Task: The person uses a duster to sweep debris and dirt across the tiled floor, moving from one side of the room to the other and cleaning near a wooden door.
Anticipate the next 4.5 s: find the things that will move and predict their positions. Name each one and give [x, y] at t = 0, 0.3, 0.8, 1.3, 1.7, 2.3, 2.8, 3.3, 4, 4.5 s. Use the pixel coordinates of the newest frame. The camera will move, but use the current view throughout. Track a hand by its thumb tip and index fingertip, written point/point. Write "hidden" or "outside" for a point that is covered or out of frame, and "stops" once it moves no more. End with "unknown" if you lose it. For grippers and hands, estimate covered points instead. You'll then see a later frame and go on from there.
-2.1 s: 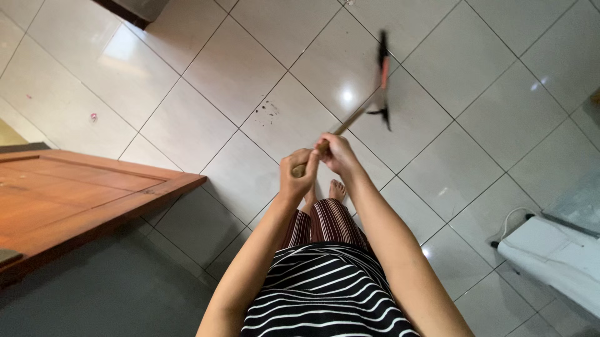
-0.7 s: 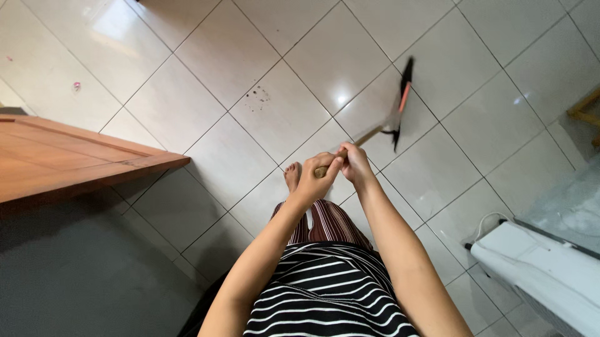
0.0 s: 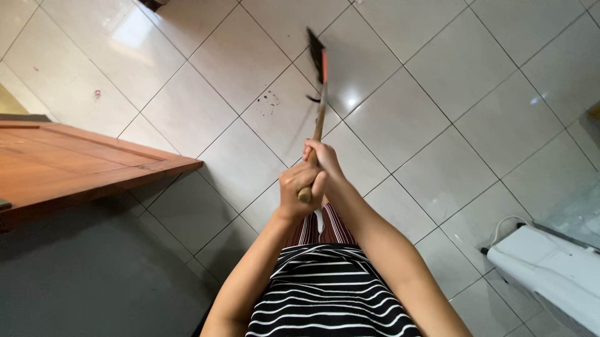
broom with wooden handle and black bristles: [322, 110] [385, 136] [397, 160] [313, 127] [329, 132] [372, 155] [290, 110] [329, 112] [430, 66] [417, 1]
left hand: [324, 172]/[318, 181] [338, 180]/[335, 191] [352, 172]/[349, 183] [292, 162]/[290, 175] [309, 186]/[303, 200] [335, 163]/[332, 172] [275, 140]/[267, 154] [292, 141]/[289, 150] [393, 63]/[390, 77] [385, 24]/[384, 40]
right hand: [306, 141]/[308, 151] [344, 152]/[343, 160] [355, 162]/[355, 166] [289, 147]/[291, 153] [306, 157]/[306, 168] [343, 152]/[343, 157] [279, 126]/[282, 132] [303, 120]/[304, 127] [384, 83]/[384, 85] [376, 45]/[379, 48]

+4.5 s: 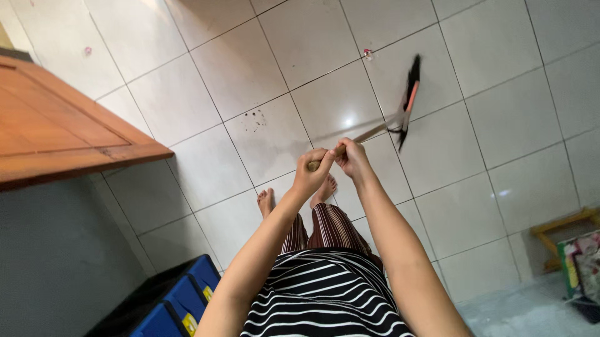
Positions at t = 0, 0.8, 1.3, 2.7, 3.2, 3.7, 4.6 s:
broom with wooden handle and black bristles: [377, 130] [276, 127] [347, 147] [316, 144] [332, 166] [270, 148] [311, 156]
left hand: [333, 152]/[330, 162] [271, 184]/[267, 199] [304, 171]/[304, 175] [260, 183]/[263, 192] [283, 176]/[288, 181] [249, 190]/[245, 202] [274, 183]/[271, 190]
right hand: [341, 140]/[341, 145] [271, 151]/[274, 157] [327, 149]/[328, 153] [291, 156]/[291, 162] [301, 162]/[305, 168] [257, 157]/[261, 166] [297, 151]/[297, 155]

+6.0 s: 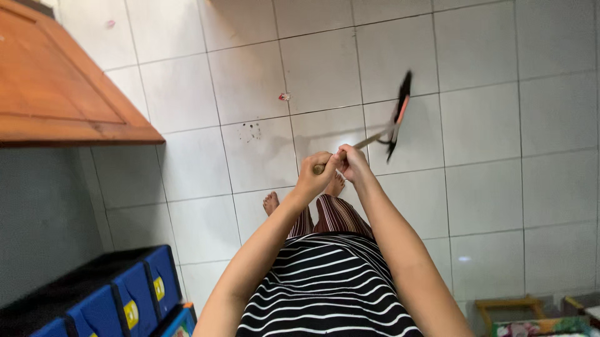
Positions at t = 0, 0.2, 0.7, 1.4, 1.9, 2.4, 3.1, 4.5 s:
broom with wooden handle and black bristles: [373, 139] [356, 116] [300, 122] [368, 139] [289, 121] [335, 126] [323, 120] [395, 36]
left hand: [337, 156]/[332, 167] [327, 144]/[323, 157] [316, 160]/[312, 172] [341, 157]/[339, 166] [276, 149]/[278, 159] [295, 151]/[296, 165] [292, 135]/[294, 140] [354, 33]/[356, 46]
right hand: [340, 146]/[342, 151] [329, 134]/[330, 138] [293, 140]/[298, 145] [345, 147]/[346, 151] [279, 141]/[281, 145] [311, 138]/[311, 144] [299, 128]/[301, 134] [358, 61]/[361, 62]

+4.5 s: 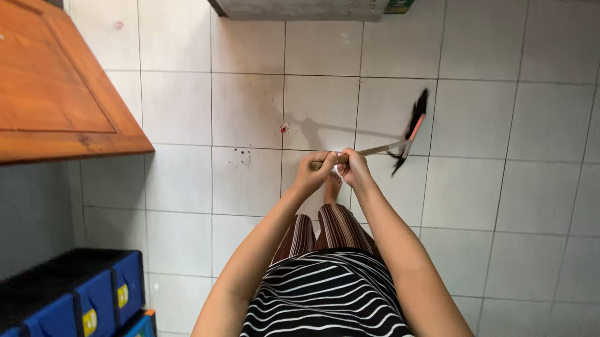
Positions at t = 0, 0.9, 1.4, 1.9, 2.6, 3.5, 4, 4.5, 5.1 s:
broom with wooden handle and black bristles: [377, 150] [286, 103] [376, 120] [391, 90] [292, 74] [268, 97] [277, 126] [205, 128] [268, 174]
left hand: [334, 154]/[335, 162] [276, 134]/[278, 147] [333, 132]/[338, 136] [350, 106]/[353, 115] [242, 103]/[253, 117] [223, 135]/[232, 138] [224, 142]/[235, 143] [170, 165]/[181, 174] [210, 175]/[219, 189]
right hand: [343, 151]/[345, 154] [275, 127]/[278, 132] [342, 127]/[344, 133] [356, 109]/[357, 112] [271, 103]/[273, 106] [262, 119]/[265, 124] [266, 136]/[268, 139] [214, 147]/[216, 149] [257, 164]/[257, 168]

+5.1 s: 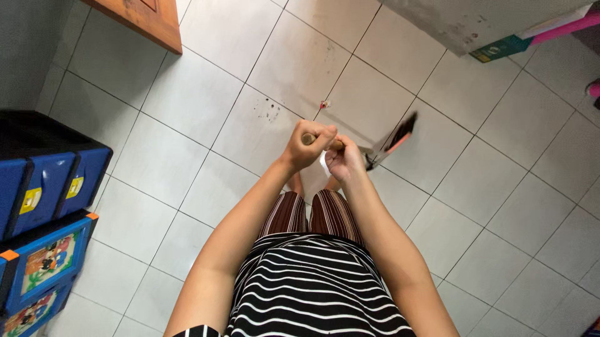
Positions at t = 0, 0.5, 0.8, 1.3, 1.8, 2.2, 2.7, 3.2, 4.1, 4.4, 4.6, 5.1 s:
broom with wooden handle and black bristles: [366, 153] [321, 144] [290, 102] [306, 91] [350, 131] [311, 84] [371, 95] [405, 147] [412, 173] [416, 202] [412, 200] [350, 141]
left hand: [332, 127]/[327, 145] [282, 105]/[273, 129] [243, 85]/[238, 116] [287, 124]/[272, 140] [305, 108]/[302, 131] [286, 93]/[285, 111] [342, 105]/[336, 123] [382, 135]/[378, 144] [377, 156]/[362, 173] [395, 186]/[382, 194] [391, 182]/[378, 194] [342, 161]/[337, 171]
right hand: [338, 134]/[338, 139] [290, 125]/[289, 130] [259, 100]/[259, 106] [281, 105]/[282, 111] [318, 123]/[318, 126] [287, 94]/[287, 99] [335, 100]/[334, 106] [370, 138]/[366, 142] [370, 154]/[368, 159] [382, 177]/[379, 182] [373, 176]/[372, 181] [312, 134]/[313, 141]

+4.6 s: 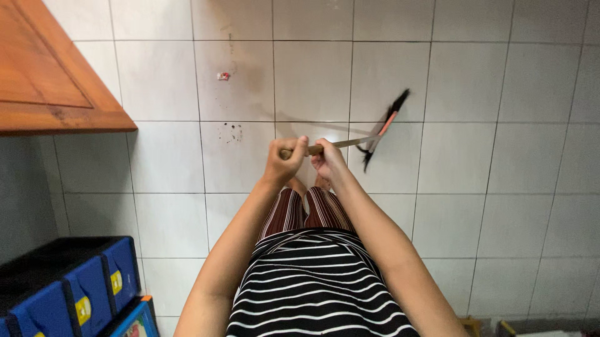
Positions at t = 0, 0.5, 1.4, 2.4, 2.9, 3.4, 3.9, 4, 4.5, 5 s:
broom with wooden handle and black bristles: [352, 142] [248, 124] [338, 76] outside outside outside outside outside outside outside
left hand: [305, 138]/[304, 155] [213, 148]/[223, 159] [299, 76]/[300, 88] outside/[236, 0] outside outside outside outside outside outside/[256, 44]
right hand: [318, 140]/[319, 145] [234, 135]/[236, 141] [315, 77]/[314, 83] [244, 34]/[248, 36] [263, 1]/[263, 7] [224, 23]/[223, 24] outside/[169, 1] outside outside outside

